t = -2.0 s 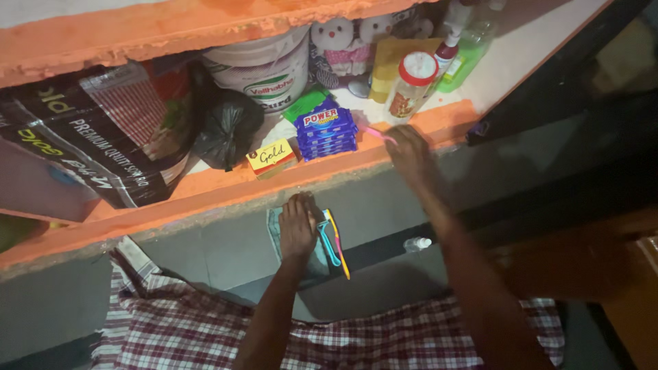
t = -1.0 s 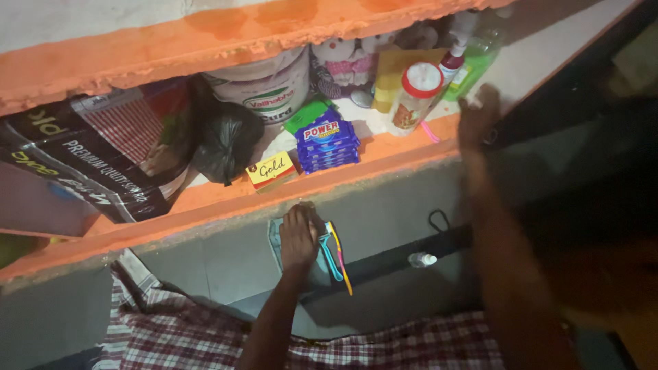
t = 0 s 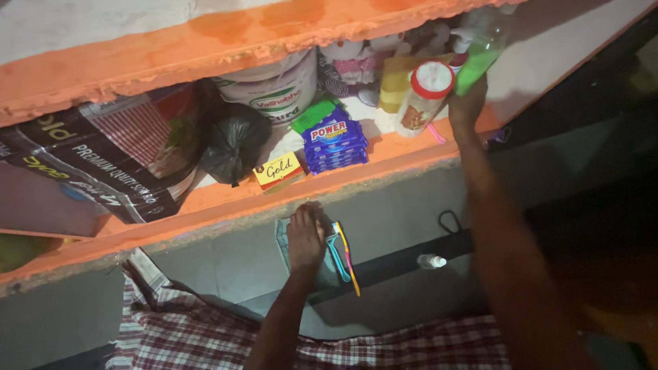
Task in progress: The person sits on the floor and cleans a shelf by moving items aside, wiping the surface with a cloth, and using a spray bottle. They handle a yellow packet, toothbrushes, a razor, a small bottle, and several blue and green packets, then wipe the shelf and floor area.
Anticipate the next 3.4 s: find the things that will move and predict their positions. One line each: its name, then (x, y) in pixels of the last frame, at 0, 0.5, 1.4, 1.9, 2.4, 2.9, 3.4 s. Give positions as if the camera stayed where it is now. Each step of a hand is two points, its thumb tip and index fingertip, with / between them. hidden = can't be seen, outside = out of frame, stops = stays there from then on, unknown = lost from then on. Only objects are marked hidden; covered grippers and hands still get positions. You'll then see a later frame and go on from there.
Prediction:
pink razor: (436, 134) (452, 126) (485, 110) (484, 101) (476, 87) (473, 98) (473, 98)
right hand: (450, 79)/(472, 64) (437, 130)/(454, 123) (493, 117)/(498, 120) (488, 117)/(493, 119) (476, 96)/(479, 94) (446, 118)/(454, 116) (356, 99)/(350, 93)

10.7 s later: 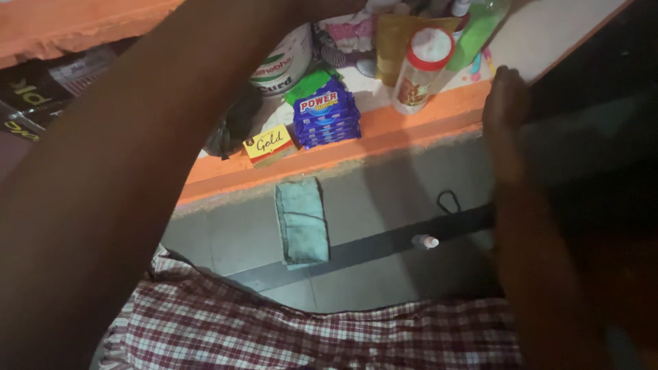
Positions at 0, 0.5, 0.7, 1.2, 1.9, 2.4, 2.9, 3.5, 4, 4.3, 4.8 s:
folded teal cloth: (302, 222) (302, 222) (302, 222) (302, 222) (302, 222) (302, 222) (302, 222) (302, 222) (287, 217) (282, 237) (285, 237)
small clear bottle with white cap: (425, 242) (425, 242) (425, 242) (425, 242) (420, 240) (400, 240) stops
black hair tie: (448, 201) (448, 201) (448, 201) (448, 201) (448, 201) (448, 201) (434, 216) (412, 153) (339, 77) stops
right hand: (500, 80)/(500, 81) (474, 78)/(476, 65) (488, 68)/(486, 60) (422, 225)/(429, 194) (405, 237)/(418, 209) (411, 235)/(407, 217) (429, 232)/(431, 216) (426, 148)/(429, 139) (338, 181)/(346, 172) (322, 241)/(325, 218) (387, 239)/(418, 218)

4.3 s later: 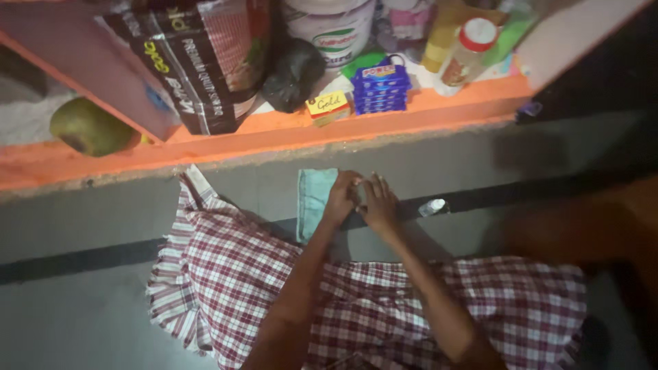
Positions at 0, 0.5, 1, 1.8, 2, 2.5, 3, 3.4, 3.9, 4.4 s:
folded teal cloth: (319, 203) (320, 205) (337, 186) (339, 180) (343, 180) stops
small clear bottle with white cap: (432, 208) (432, 208) (398, 179) (397, 188) stops
clear jar with red lid: (466, 57) (466, 57) (466, 57) (474, 65) (515, 65) (528, 59) (518, 49) stops
blue Power packet: (380, 74) (380, 74) (380, 74) (380, 74) (380, 74) (380, 74) (380, 74) (381, 79) (415, 71) (452, 88)
left hand: (354, 195)/(359, 180) (344, 196)/(325, 176) (364, 177)/(351, 157) (369, 166)/(358, 145) (372, 165)/(362, 146) stops
right hand: (360, 207)/(364, 186) (424, 202)/(454, 184) (394, 183)/(395, 175) (441, 88)/(483, 78) (474, 89)/(511, 81) (485, 89)/(526, 81) (445, 101)/(469, 90) (384, 90)/(390, 62) (411, 86)/(421, 62) (454, 100)/(455, 78)

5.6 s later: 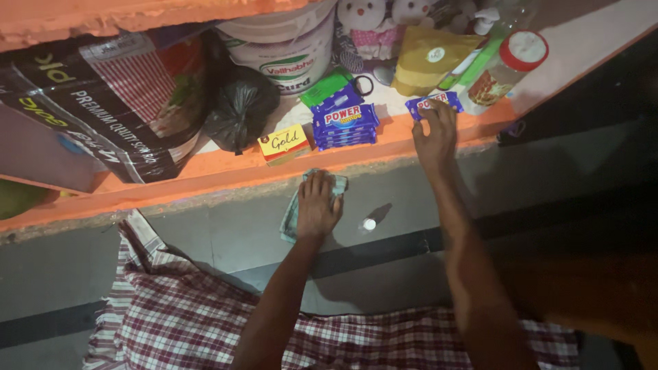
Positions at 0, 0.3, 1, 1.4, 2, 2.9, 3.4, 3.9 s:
blue Power packet: (344, 117) (344, 117) (396, 100) (429, 108) (430, 108) (433, 103) (433, 103) hidden
blue Power packet: hidden hidden (343, 127) (343, 127) (343, 127) (343, 127) (350, 126) (435, 104)
right hand: (418, 125)/(422, 111) (388, 117)/(397, 104) (387, 122)/(392, 89) (424, 124)/(426, 93) (436, 115)/(430, 98) (371, 128)/(372, 107) (354, 143)/(349, 111) (437, 119)/(440, 88)

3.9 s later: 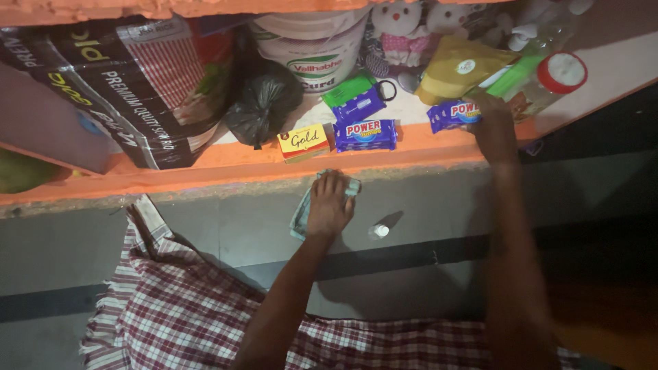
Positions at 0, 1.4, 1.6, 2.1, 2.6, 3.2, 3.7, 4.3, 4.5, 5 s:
folded teal cloth: (324, 207) (325, 206) (326, 206) (326, 207) (325, 207) (326, 207) (325, 207) (333, 191) (347, 152) (334, 162)
blue Power packet: (366, 132) (366, 132) (366, 132) (363, 132) (457, 105) (461, 109) (466, 107) stops
blue Power packet: hidden hidden hidden hidden (365, 138) (365, 138) (365, 138) (361, 135) (383, 137) (367, 132)
left hand: (353, 199)/(344, 177) (354, 199)/(345, 177) (353, 200)/(346, 178) (353, 199)/(345, 178) (353, 200)/(345, 179) (352, 199)/(340, 174) (349, 198)/(343, 175) (359, 188)/(357, 172) (382, 181)/(381, 159) (369, 178)/(369, 158)
right hand: (461, 127)/(467, 97) (451, 119)/(453, 102) (379, 137)/(381, 111) (367, 148)/(363, 117) (453, 122)/(455, 92) (468, 124)/(465, 97) (457, 126)/(452, 107) (373, 150)/(382, 122) (381, 150)/(383, 123) (384, 146)/(390, 122)

